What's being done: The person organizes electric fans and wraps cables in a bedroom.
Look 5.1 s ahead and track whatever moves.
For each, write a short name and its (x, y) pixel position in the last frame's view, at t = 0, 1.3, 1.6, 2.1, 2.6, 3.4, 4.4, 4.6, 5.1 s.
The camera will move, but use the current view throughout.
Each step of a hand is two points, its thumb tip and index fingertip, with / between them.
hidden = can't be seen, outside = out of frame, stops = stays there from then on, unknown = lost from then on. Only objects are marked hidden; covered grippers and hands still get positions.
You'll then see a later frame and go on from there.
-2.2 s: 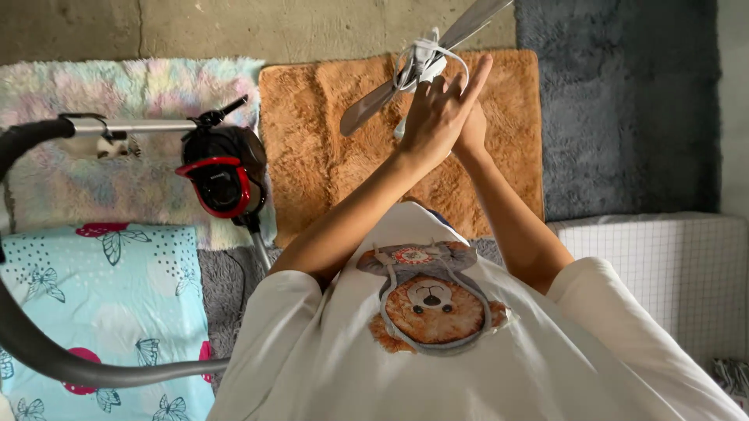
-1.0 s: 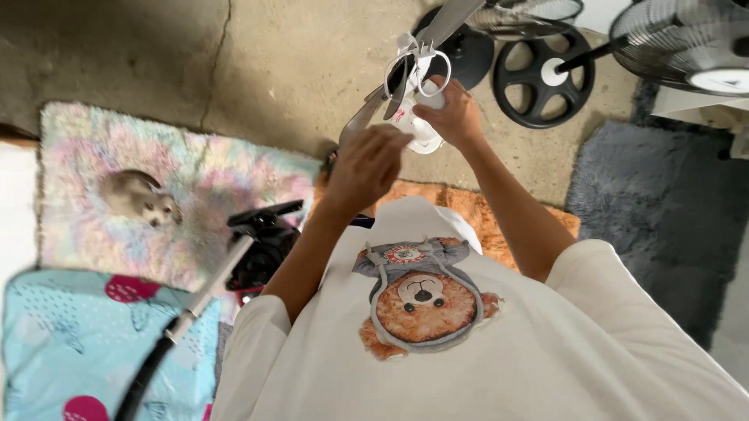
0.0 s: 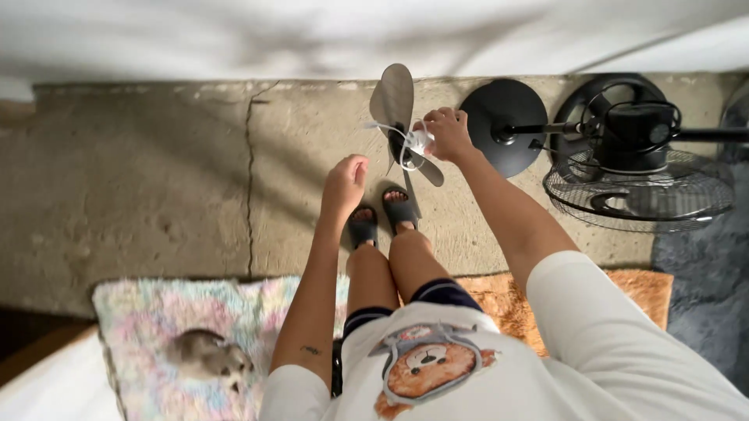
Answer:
small white clip fan with grey blades: (407, 136) (430, 111) (430, 111) (430, 111) (430, 111) hidden hidden hidden hidden
left hand: (364, 164)/(365, 159) (411, 143)/(412, 136) (412, 127)/(411, 125) (531, 168)/(530, 166) outside outside outside outside outside
right hand: (428, 155)/(415, 132) (455, 132)/(462, 103) (467, 131)/(473, 132) (550, 249)/(549, 247) outside outside outside outside outside

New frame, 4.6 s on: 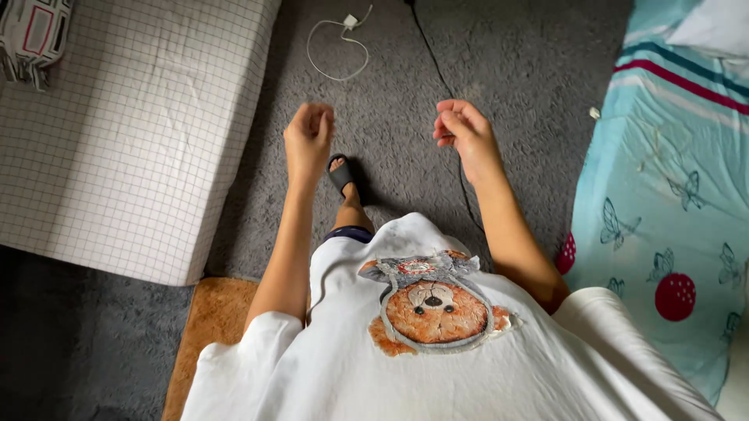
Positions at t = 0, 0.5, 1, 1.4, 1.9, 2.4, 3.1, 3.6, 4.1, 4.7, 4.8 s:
white charger with spiral-wrapped cable: (344, 37) (344, 37) (344, 37) (344, 37) (346, 35) outside outside outside outside outside outside
left hand: (326, 112)/(328, 116) outside outside outside (323, 6)/(323, 5) outside outside outside outside outside outside
right hand: (445, 115)/(438, 110) outside (367, 2)/(368, 8) (360, 53)/(360, 51) (357, 48)/(355, 47) outside outside outside outside outside outside

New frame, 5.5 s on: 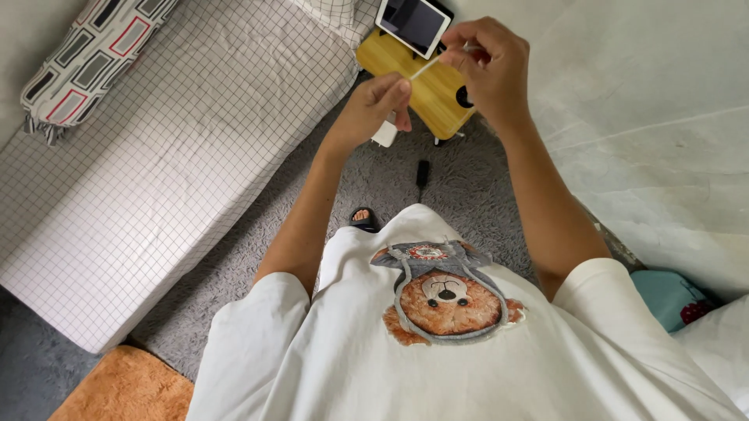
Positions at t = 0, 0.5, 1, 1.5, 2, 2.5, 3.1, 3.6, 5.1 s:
white charger with spiral-wrapped cable: (396, 111) (385, 111) (383, 110) (394, 123) (398, 138) (403, 128) (411, 148) (415, 135) (453, 134)
left hand: (407, 82)/(403, 106) (393, 86)/(399, 76) (389, 103)/(387, 99) (390, 84)/(403, 95) (409, 102)/(422, 123) (418, 111)/(411, 111) (426, 112)/(426, 129) (422, 93)/(432, 112) (447, 110)/(439, 114)
right hand: (441, 51)/(448, 41) (391, 108)/(392, 108) (393, 140)/(398, 142) (402, 116)/(397, 127) (433, 89)/(436, 84) (412, 161)/(415, 170) (439, 108)/(439, 112) (424, 132)/(425, 146) (466, 118)/(457, 113)

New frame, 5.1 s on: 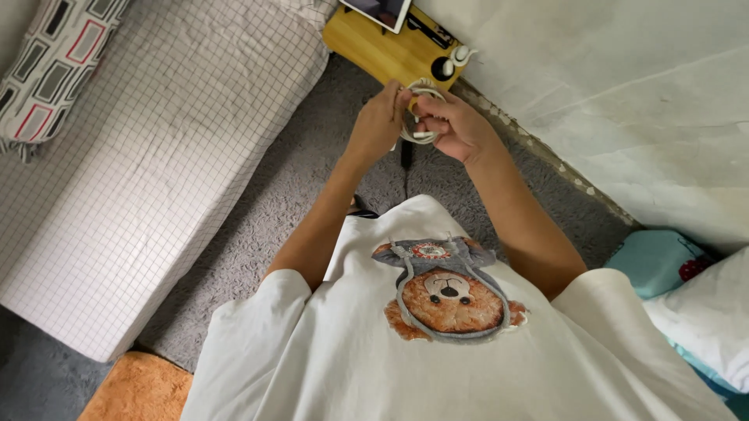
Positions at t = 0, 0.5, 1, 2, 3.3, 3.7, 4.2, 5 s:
white charger with spiral-wrapped cable: (419, 115) (413, 70) (404, 71) (421, 54) stops
left hand: (407, 91)/(401, 95) (411, 45)/(405, 63) (405, 55)/(400, 65) (409, 69)/(414, 50) (566, 305)/(560, 306) (638, 365)/(628, 363) (673, 399)/(664, 394) (609, 376)/(606, 373)
right hand: (428, 96)/(419, 92) (424, 67)/(421, 78) (418, 69)/(412, 73) (431, 76)/(448, 77) (542, 378)/(540, 368) outside outside (556, 376)/(558, 372)

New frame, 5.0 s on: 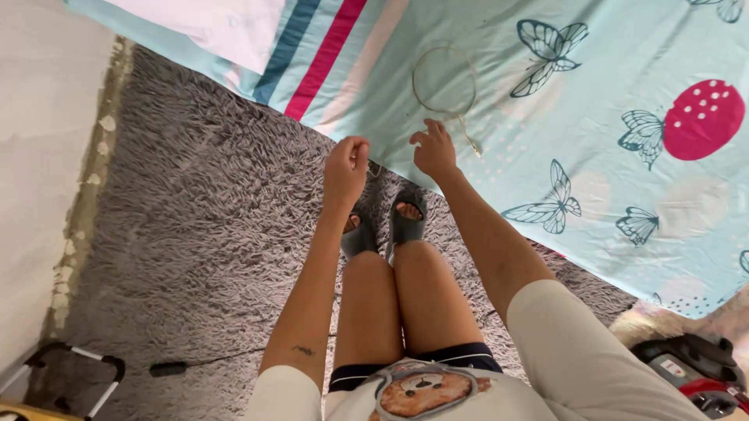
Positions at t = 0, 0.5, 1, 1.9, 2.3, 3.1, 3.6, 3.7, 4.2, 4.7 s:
off-white charger with cable: (435, 103) (426, 105) (344, 92) (29, 401) outside outside outside outside outside outside
left hand: (365, 144)/(364, 143) (354, 133)/(354, 131) (295, 155)/(315, 166) unknown
right hand: (419, 146)/(412, 141) (391, 141)/(391, 140) (339, 209)/(306, 191) unknown

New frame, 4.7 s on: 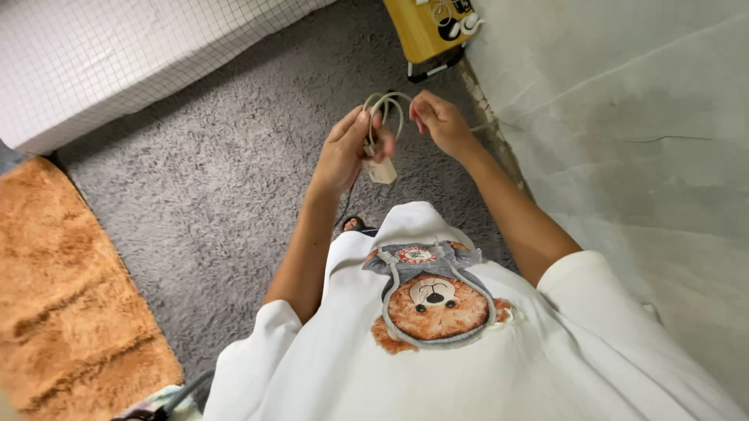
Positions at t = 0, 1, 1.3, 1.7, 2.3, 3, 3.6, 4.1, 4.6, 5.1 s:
off-white charger with cable: (384, 138) (365, 140) (342, 105) (365, 137) (397, 56) outside outside (429, 25) (419, 22) (419, 22)
left hand: (366, 117)/(378, 131) (350, 106)/(363, 123) (357, 102)/(362, 101) (365, 106)/(372, 133) (391, 15)/(399, 38) outside outside (430, 6)/(430, 8) outside outside
right hand: (412, 113)/(413, 122) (375, 96)/(370, 101) (363, 150)/(370, 154) (371, 101)/(372, 82) (410, 35)/(406, 38) outside outside (436, 34)/(445, 32) (429, 22)/(453, 31) (441, 75)/(451, 91)

